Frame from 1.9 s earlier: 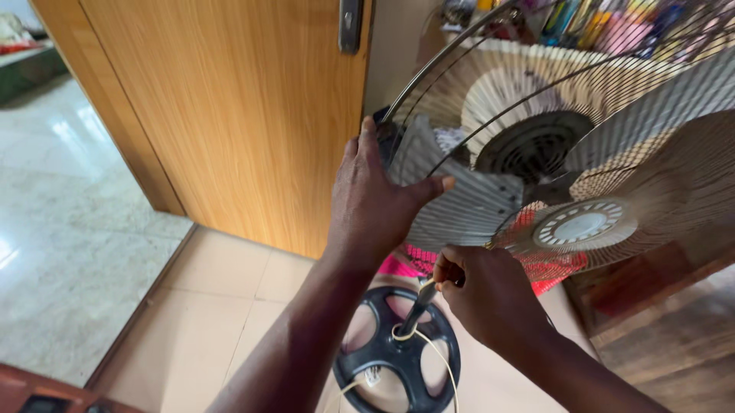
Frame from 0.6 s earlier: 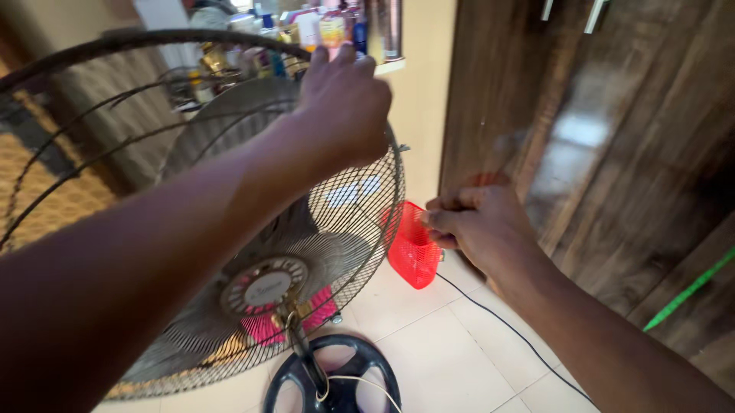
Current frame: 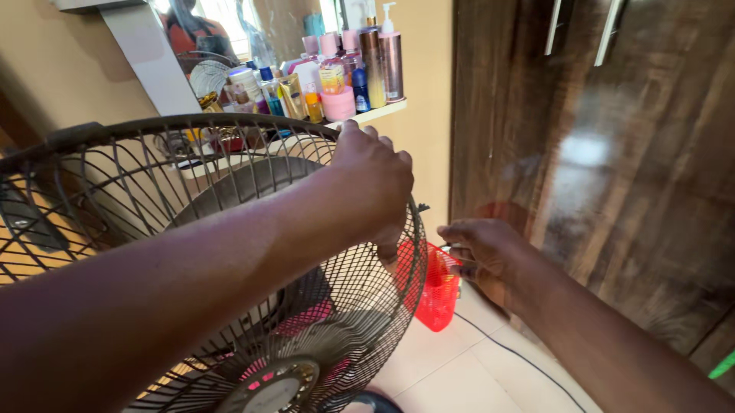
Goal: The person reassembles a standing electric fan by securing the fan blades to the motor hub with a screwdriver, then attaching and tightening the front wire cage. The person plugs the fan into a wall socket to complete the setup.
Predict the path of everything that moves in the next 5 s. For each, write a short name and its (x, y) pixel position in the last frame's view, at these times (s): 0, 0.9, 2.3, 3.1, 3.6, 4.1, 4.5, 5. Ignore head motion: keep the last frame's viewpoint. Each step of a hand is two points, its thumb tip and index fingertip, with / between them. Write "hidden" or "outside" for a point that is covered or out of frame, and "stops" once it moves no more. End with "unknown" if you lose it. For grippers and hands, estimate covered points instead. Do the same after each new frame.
front wire fan cage: (230, 310) (230, 308) (224, 295) (283, 322) (283, 322) (283, 322) (294, 343) (301, 360)
left hand: (387, 264)/(389, 170) (378, 256)/(377, 185) (400, 215)/(398, 198) (430, 329)/(420, 266) outside/(416, 385) outside outside (344, 386)/(354, 371)
right hand: (441, 232)/(441, 233) (431, 222)/(395, 210) (421, 238)/(431, 249) (464, 270)/(455, 275) (443, 342)/(432, 350) (422, 326)/(401, 341) (404, 327)/(386, 335) (398, 310)/(371, 331)

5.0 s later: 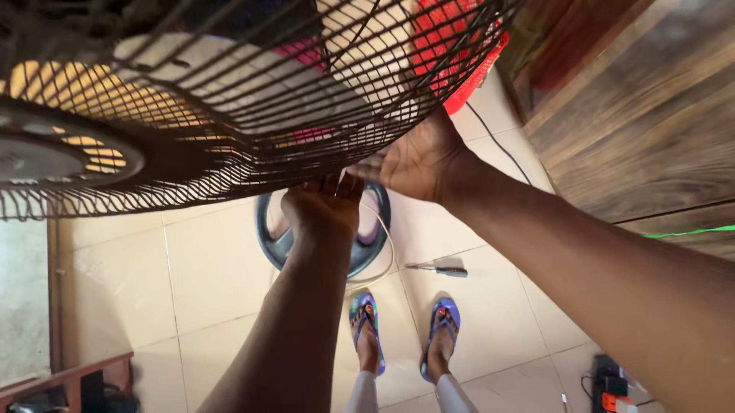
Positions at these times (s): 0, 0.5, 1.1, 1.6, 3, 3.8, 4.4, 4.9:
front wire fan cage: (195, 120) (197, 128) (195, 133) (190, 124) (221, 141) (205, 143) (225, 138) (224, 139)
left hand: (299, 169)/(318, 154) (283, 168)/(310, 140) (283, 153)/(304, 126) (286, 160)/(306, 136) (281, 163)/(300, 142) (278, 166)/(297, 148) stops
right hand: (408, 77)/(350, 104) (373, 86)/(352, 85) (367, 92)/(344, 106) (367, 78)/(342, 94) (359, 105)/(348, 124) (389, 132)/(368, 131) (346, 111)/(337, 141) (359, 127)/(375, 130)

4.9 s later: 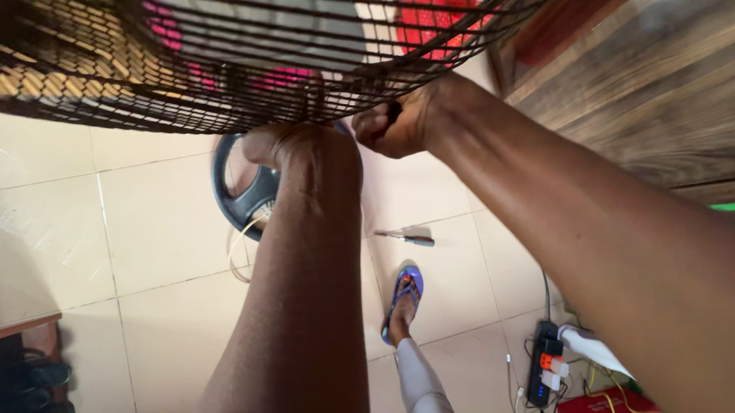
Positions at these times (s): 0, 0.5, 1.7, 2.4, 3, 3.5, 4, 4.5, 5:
front wire fan cage: (195, 69) (197, 72) (207, 66) (209, 24) stops
left hand: (257, 114)/(279, 96) (255, 110)/(278, 93) (257, 115)/(280, 102) (487, 142)/(487, 100) (706, 205)/outside (605, 233)/(629, 152) (311, 331)/(274, 282) (219, 410)/(215, 389) (256, 306)/(248, 292)
right hand: (360, 79)/(380, 82) (366, 77)/(401, 83) (376, 70)/(390, 87) (519, 96)/(538, 64) outside (689, 190)/(729, 124) (325, 320)/(318, 276) (225, 380)/(212, 358) (289, 291)/(283, 280)

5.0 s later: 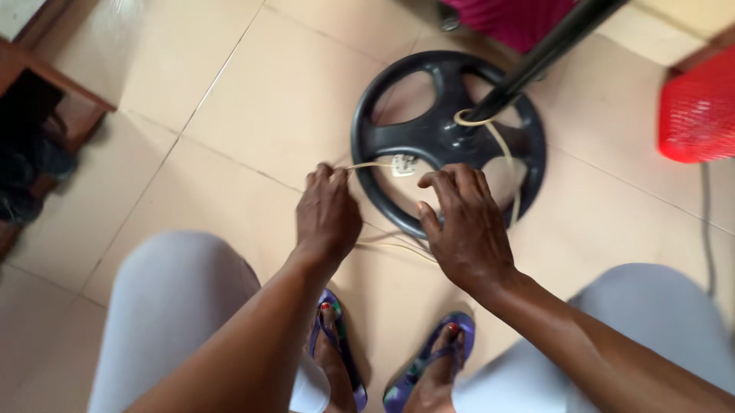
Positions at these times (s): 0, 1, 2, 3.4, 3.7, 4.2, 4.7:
left hand: (340, 194)/(342, 172) (378, 169)/(370, 192) unknown

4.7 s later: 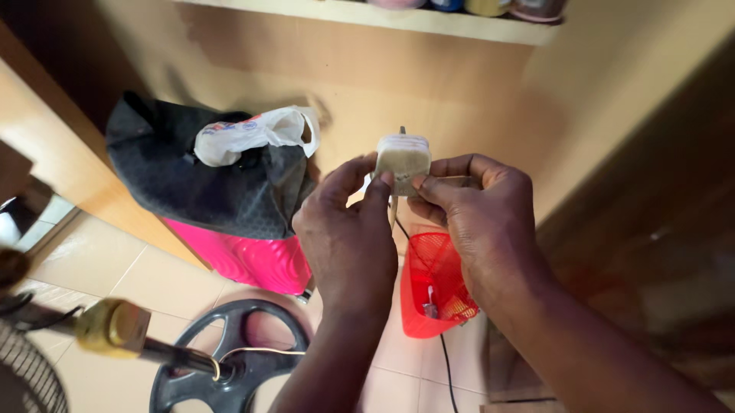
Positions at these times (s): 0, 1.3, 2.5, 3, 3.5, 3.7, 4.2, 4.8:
white power plug with cord: (402, 162) (364, 156) (364, 160) (424, 139) (424, 139) (424, 139) (424, 139) hidden
left hand: (384, 174)/(375, 160) (351, 150)/(354, 160) (354, 160)/(339, 165) (386, 167)/(364, 156) (432, 157)/(379, 123) (454, 172)/(394, 125) outside unknown
right hand: (423, 180)/(427, 179) (363, 151)/(366, 155) (370, 162)/(367, 161) (408, 191)/(413, 151) (443, 163)/(468, 89) (458, 176)/(495, 90) (578, 402)/(721, 218) unknown

